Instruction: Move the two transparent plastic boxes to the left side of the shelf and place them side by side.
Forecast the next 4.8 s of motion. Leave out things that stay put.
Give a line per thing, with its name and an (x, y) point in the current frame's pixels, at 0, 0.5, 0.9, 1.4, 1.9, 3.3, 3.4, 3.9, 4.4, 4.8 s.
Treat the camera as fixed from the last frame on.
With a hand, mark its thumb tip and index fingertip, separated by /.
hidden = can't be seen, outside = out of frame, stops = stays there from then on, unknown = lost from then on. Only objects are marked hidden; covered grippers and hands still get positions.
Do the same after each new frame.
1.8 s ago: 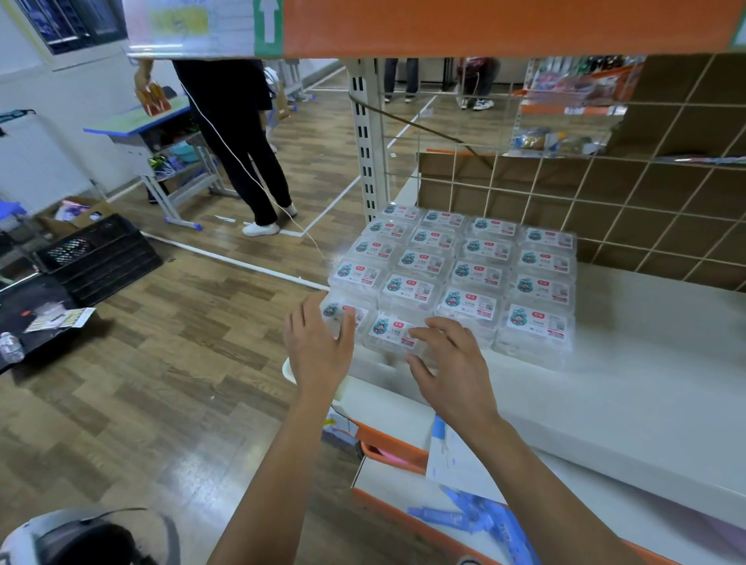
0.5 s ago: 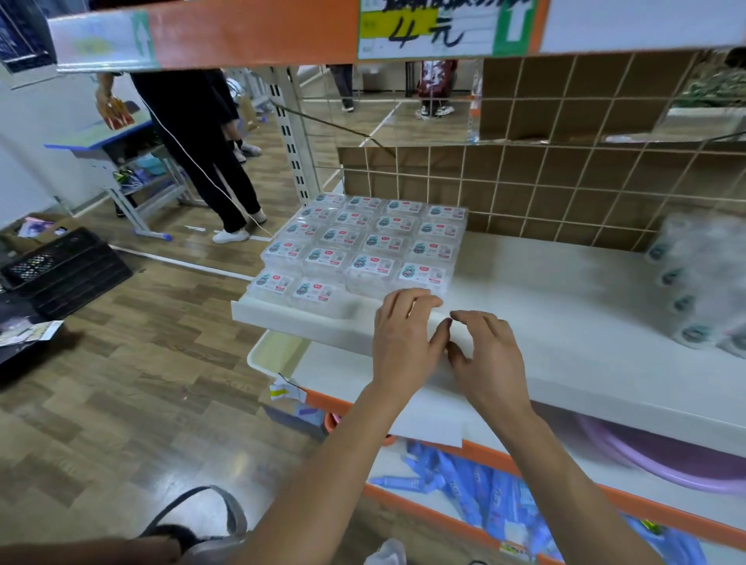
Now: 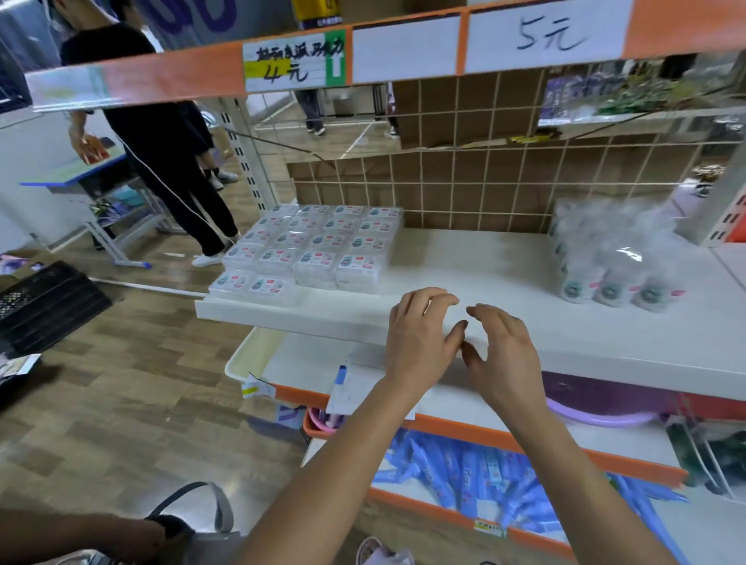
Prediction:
left hand: (459, 321)/(452, 302) (558, 353)/(545, 330) (642, 365)/(625, 334) (697, 361)/(686, 330) outside outside outside outside outside outside
right hand: (467, 345)/(469, 310) (564, 380)/(564, 339) (651, 387)/(657, 346) (704, 387)/(710, 346) outside outside outside outside outside outside

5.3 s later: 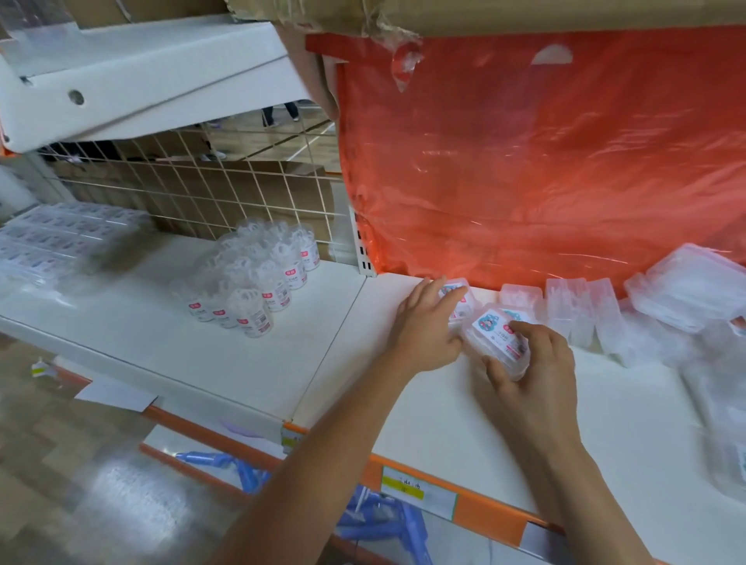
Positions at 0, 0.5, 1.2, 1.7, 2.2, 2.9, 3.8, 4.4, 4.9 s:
transparent plastic box with label: (457, 303) (449, 328) (339, 337) (179, 355) (100, 349) (34, 308) (37, 299) (44, 296) (37, 294)
transparent plastic box with label: (498, 338) (506, 343) (346, 344) (130, 370) (45, 353) outside outside outside outside
left hand: (455, 338)/(459, 286) (441, 350)/(432, 298) (308, 361)/(300, 305) (144, 387)/(119, 329) (61, 369)/(29, 321) (2, 311)/outside outside outside/(5, 285) outside
right hand: (492, 362)/(512, 325) (510, 379)/(520, 326) (374, 373)/(373, 315) (189, 391)/(187, 340) (102, 370)/(95, 328) (38, 318)/(39, 292) (29, 324)/(34, 298) (34, 319)/(40, 294) (28, 321)/(36, 298)

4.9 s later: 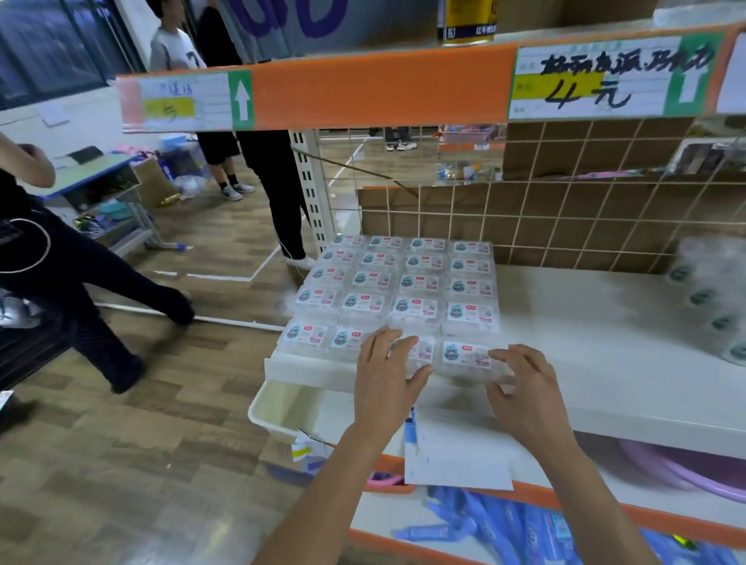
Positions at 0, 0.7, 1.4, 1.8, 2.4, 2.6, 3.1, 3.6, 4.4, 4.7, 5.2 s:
transparent plastic box with label: hidden outside outside outside outside outside outside outside outside outside (547, 479)
transparent plastic box with label: outside outside outside outside outside outside outside outside outside outside (617, 416)
left hand: (428, 361)/(413, 342) (718, 395)/(704, 374) outside outside outside outside outside outside outside outside (558, 457)/(514, 459)
right hand: (496, 387)/(490, 355) (733, 446)/(730, 404) outside outside outside outside outside outside outside outside (666, 450)/(660, 421)

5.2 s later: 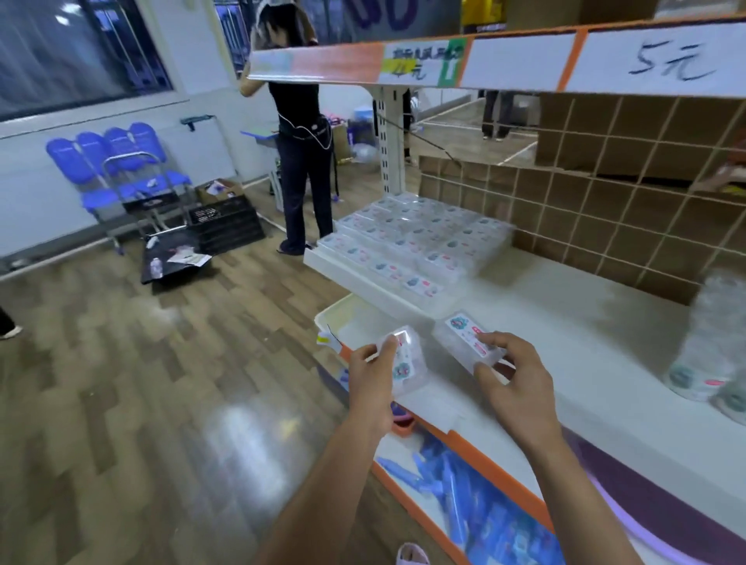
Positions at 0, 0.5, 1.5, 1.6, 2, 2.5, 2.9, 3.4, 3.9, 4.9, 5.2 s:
transparent plastic box with label: (403, 360) (373, 269) (323, 227) (320, 230) (326, 232) (325, 232) (321, 228) (323, 230) (323, 229) (317, 223) hidden
transparent plastic box with label: (469, 339) (404, 248) (355, 235) (349, 239) (349, 244) (349, 243) (350, 243) (349, 242) (345, 239) (345, 238) hidden
left hand: (401, 334)/(393, 342) (385, 273)/(368, 255) (325, 240)/(327, 217) (322, 242)/(324, 221) (323, 243)/(328, 223) (326, 246)/(329, 229) (327, 247)/(325, 225) (327, 248)/(330, 227) (330, 252)/(331, 223) (484, 344)/(504, 308) (651, 514)/(689, 472)
right hand: (478, 364)/(476, 338) (412, 272)/(410, 249) (357, 253)/(367, 238) (354, 257)/(364, 242) (357, 263)/(366, 246) (362, 269)/(365, 249) (355, 270)/(369, 250) (353, 264)/(376, 249) (350, 263)/(376, 247) (494, 389)/(533, 384) outside

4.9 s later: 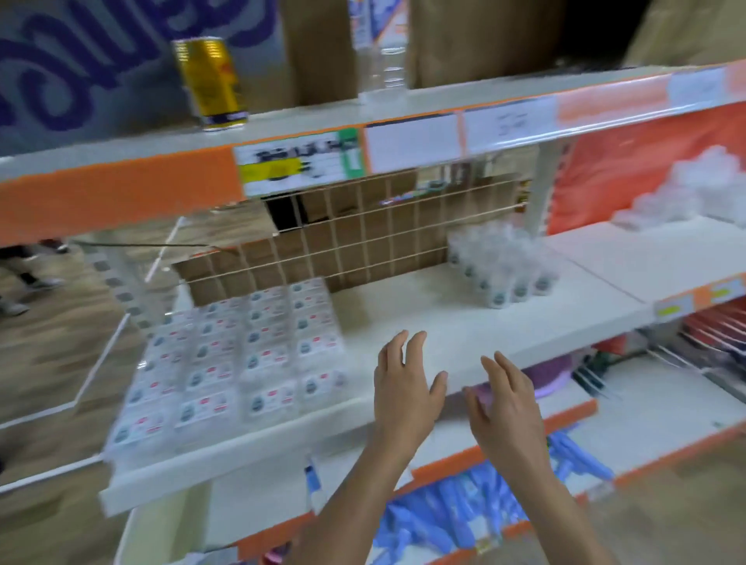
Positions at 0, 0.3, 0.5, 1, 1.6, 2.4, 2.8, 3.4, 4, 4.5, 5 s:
transparent plastic box with label: hidden hidden hidden outside outside outside outside outside (696, 226) (635, 263) (559, 351)
transparent plastic box with label: hidden hidden hidden hidden outside outside outside outside (742, 206) (670, 246) (593, 320)
left hand: (449, 371)/(429, 334) (618, 367)/(586, 334) (713, 369)/(671, 334) outside outside outside outside/(745, 211) outside (716, 237)/(677, 221) (661, 271)/(614, 253) (577, 364)/(533, 351)
right hand: (475, 395)/(493, 365) (626, 397)/(648, 375) (719, 404)/(743, 385) outside outside outside outside outside outside (685, 265)/(675, 234) (609, 338)/(590, 297)

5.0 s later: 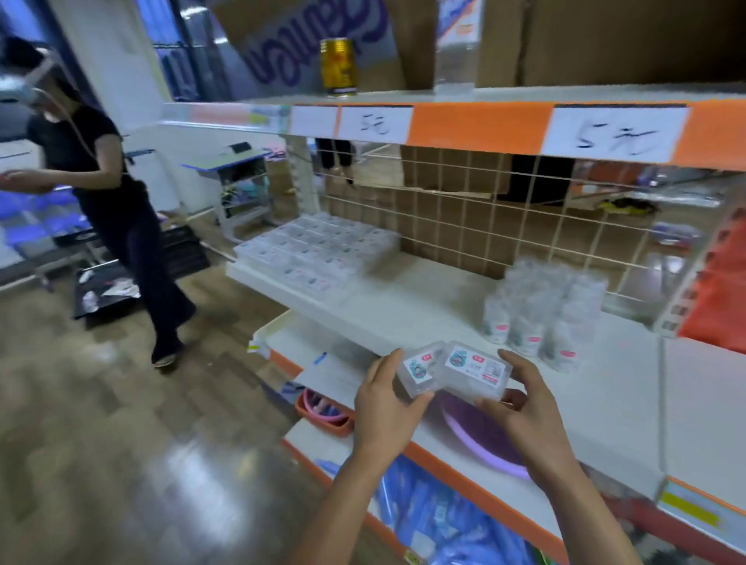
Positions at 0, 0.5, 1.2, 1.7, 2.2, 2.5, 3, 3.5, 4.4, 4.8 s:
transparent plastic box with label: (422, 368) (320, 319) (320, 288) (336, 296) (341, 297) (346, 299) (348, 299) (348, 299) (348, 299) hidden
transparent plastic box with label: (474, 372) (346, 300) (320, 266) (317, 277) (320, 281) (319, 279) (317, 277) (317, 277) hidden hidden
left hand: (424, 388)/(395, 345) (313, 318)/(296, 291) (290, 270)/(291, 253) (281, 274)/(288, 258) (277, 270)/(286, 259) (278, 272)/(288, 262) (255, 259)/(264, 250) (253, 257)/(264, 254) (416, 371)/(434, 364) outside
right hand: (475, 400)/(490, 351) (348, 318)/(352, 287) (319, 280)/(325, 260) (318, 294)/(322, 270) (322, 298)/(330, 274) (314, 296)/(333, 273) (313, 295)/(320, 276) (312, 295)/(315, 276) (414, 417)/(438, 387) outside

